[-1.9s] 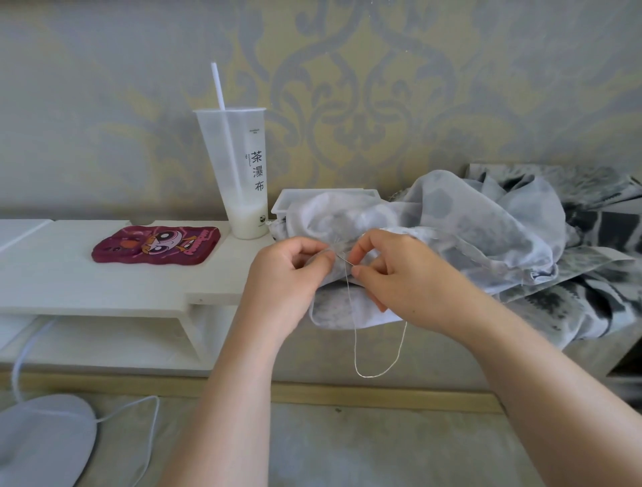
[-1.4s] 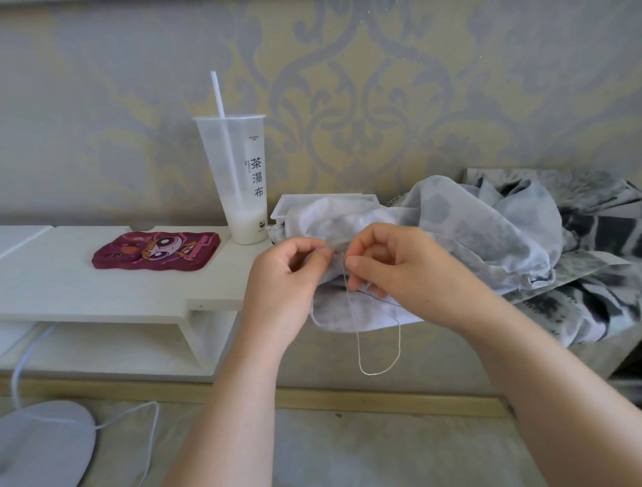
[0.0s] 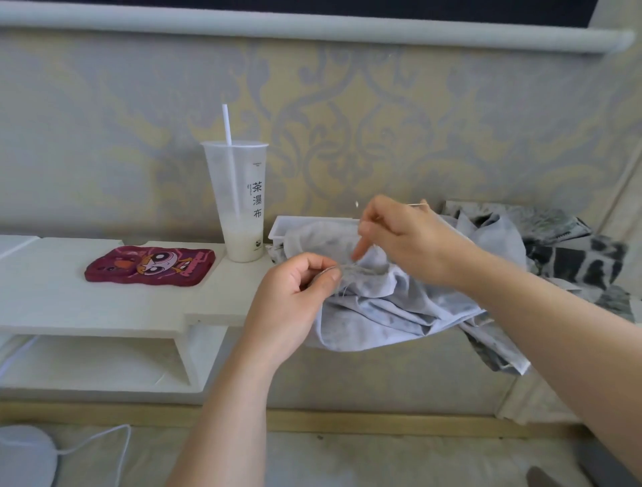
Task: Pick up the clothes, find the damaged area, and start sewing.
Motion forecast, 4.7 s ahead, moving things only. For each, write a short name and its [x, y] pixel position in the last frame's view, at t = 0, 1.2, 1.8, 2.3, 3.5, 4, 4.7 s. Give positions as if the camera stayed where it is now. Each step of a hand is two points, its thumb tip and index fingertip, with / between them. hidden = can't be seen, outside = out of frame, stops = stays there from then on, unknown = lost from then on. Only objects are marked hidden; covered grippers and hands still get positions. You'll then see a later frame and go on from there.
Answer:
gray and black patterned garment: [431, 286] [447, 275] [432, 294] [434, 287] [441, 273] [435, 291] [439, 278]
sewing needle with white thread: [358, 211] [375, 246] [354, 264] [346, 281] [335, 285] [362, 184] [351, 242]
left hand: [339, 269]/[345, 274] [344, 288]/[350, 291] [343, 289]/[346, 290] [339, 286]/[343, 290] [340, 281]/[342, 282] [329, 278]/[337, 283] [329, 278]/[334, 280]
right hand: [362, 221]/[367, 237] [378, 250]/[380, 254] [367, 255]/[360, 263] [361, 261]/[345, 276] [338, 295]/[333, 288] [355, 195]/[374, 205] [349, 237]/[357, 253]

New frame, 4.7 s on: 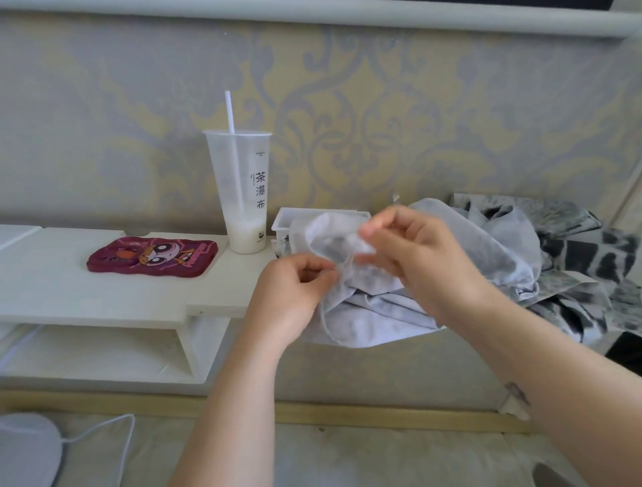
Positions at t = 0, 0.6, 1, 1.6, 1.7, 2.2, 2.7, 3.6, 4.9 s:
sewing needle with white thread: [357, 233] [340, 285] [347, 278] [370, 263] [380, 248] [341, 283] [337, 282] [336, 281] [339, 263]
left hand: [334, 270]/[339, 273] [335, 269]/[342, 272] [332, 267]/[337, 268] [331, 282]/[337, 277] [327, 282]/[334, 281] [326, 277]/[333, 280] [325, 275]/[331, 277] [324, 273]/[331, 275] [334, 261]/[339, 263]
right hand: [355, 227]/[363, 244] [333, 288]/[349, 298] [345, 276]/[348, 263] [376, 253]/[379, 252] [386, 237]/[371, 231] [352, 285]/[354, 299] [352, 286]/[349, 298] [349, 286]/[346, 298] [339, 273]/[347, 263]

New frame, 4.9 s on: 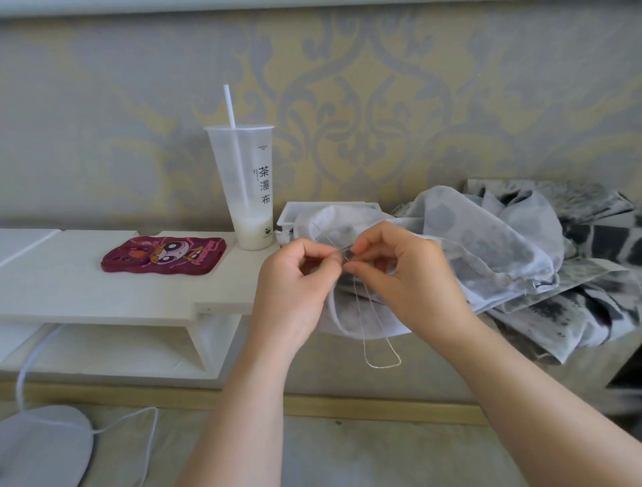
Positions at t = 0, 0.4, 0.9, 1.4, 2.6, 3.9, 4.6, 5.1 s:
gray and black patterned garment: [457, 264] [454, 267] [446, 266] [441, 265] [446, 271] [448, 268] [459, 256] [456, 265]
sewing needle with white thread: [343, 257] [341, 231] [360, 200] [379, 168] [366, 256] [356, 271] [341, 267] [338, 199]
left hand: [339, 255]/[343, 256] [349, 264]/[352, 268] [335, 259]/[339, 262] [337, 260]/[340, 264] [351, 283]/[353, 286] [350, 278]/[354, 284] [347, 265]/[352, 270] [333, 268]/[343, 270]
right hand: [344, 267]/[351, 256] [340, 244]/[343, 254] [367, 213]/[371, 226] [382, 172]/[378, 184] [383, 242]/[374, 255] [371, 254]/[357, 268] [341, 274]/[337, 272] [342, 210]/[341, 219]

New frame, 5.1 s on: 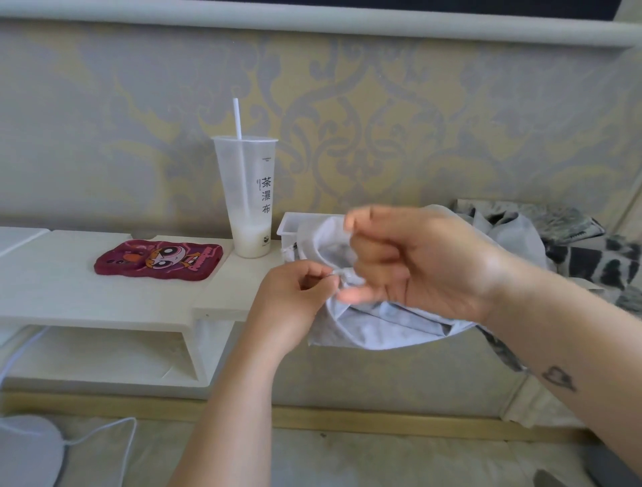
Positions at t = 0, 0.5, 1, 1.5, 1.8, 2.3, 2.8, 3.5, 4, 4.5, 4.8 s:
sewing needle with white thread: [347, 214] [341, 273] [345, 286] [335, 274] [357, 276] [388, 224] [339, 273] [344, 285] [340, 276] [341, 259] [363, 248]
left hand: [332, 278]/[343, 280] [339, 271]/[341, 280] [333, 274]/[337, 280] [334, 270]/[335, 275] [331, 273]/[335, 277] [331, 282]/[336, 284] [333, 277]/[337, 285] [329, 278]/[336, 284] [333, 271]/[340, 273] [342, 265]/[348, 270] [361, 284]/[364, 288]
right hand: [349, 224]/[350, 233] [342, 270]/[352, 286] [347, 290]/[358, 299] [333, 275]/[343, 284] [356, 274]/[368, 282] [397, 228]/[378, 228] [351, 271]/[342, 260] [357, 285]/[350, 278] [346, 277]/[349, 275] [346, 272]/[356, 260] [352, 264]/[354, 273]

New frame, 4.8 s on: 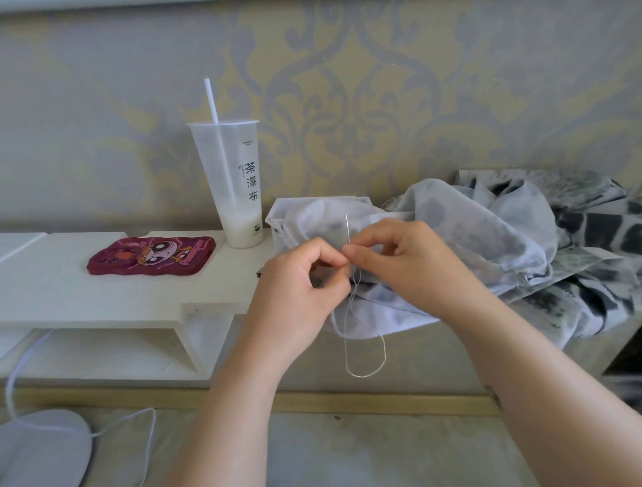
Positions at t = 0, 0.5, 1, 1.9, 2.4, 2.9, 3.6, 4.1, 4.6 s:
gray and black patterned garment: [451, 256] [452, 261] [449, 261] [454, 255] [448, 254] [447, 254] [446, 259] [442, 248] [442, 239]
sewing needle with white thread: [348, 230] [417, 179] [424, 180] [376, 231] [397, 187] [395, 185] [400, 161] [426, 119] [429, 157]
left hand: [349, 269]/[352, 274] [338, 268]/[338, 275] [329, 267]/[333, 273] [332, 264]/[338, 273] [368, 291]/[355, 258] [353, 278]/[326, 290] [343, 293]/[324, 303] [310, 257]/[314, 265] [283, 221]/[289, 221]
right hand: [338, 248]/[339, 258] [402, 191]/[395, 213] [428, 189]/[433, 208] [380, 231]/[385, 241] [403, 198]/[407, 213] [402, 197]/[404, 212] [410, 175]/[416, 191] [441, 131]/[444, 145] [439, 163]/[447, 174]

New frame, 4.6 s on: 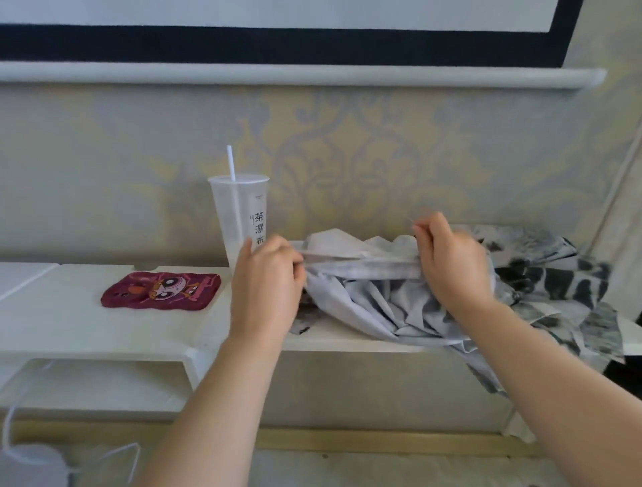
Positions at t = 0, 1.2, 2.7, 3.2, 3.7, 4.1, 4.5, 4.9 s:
gray and black patterned garment: [421, 289] [431, 302] [419, 303] [429, 296] [423, 310] stops
sewing needle with white thread: [411, 220] [423, 228] [398, 231] [381, 260] [373, 281] [370, 291] stops
left hand: [287, 268]/[292, 268] [385, 292]/[375, 291] [366, 290]/[371, 295] [370, 299]/[374, 299] [365, 298]/[372, 303] stops
right hand: [419, 225]/[426, 234] [432, 241]/[428, 246] [406, 238]/[403, 247] [388, 266]/[387, 274] [389, 273]/[379, 275] [388, 275]/[372, 285] [384, 274]/[369, 286] [383, 281]/[371, 290]

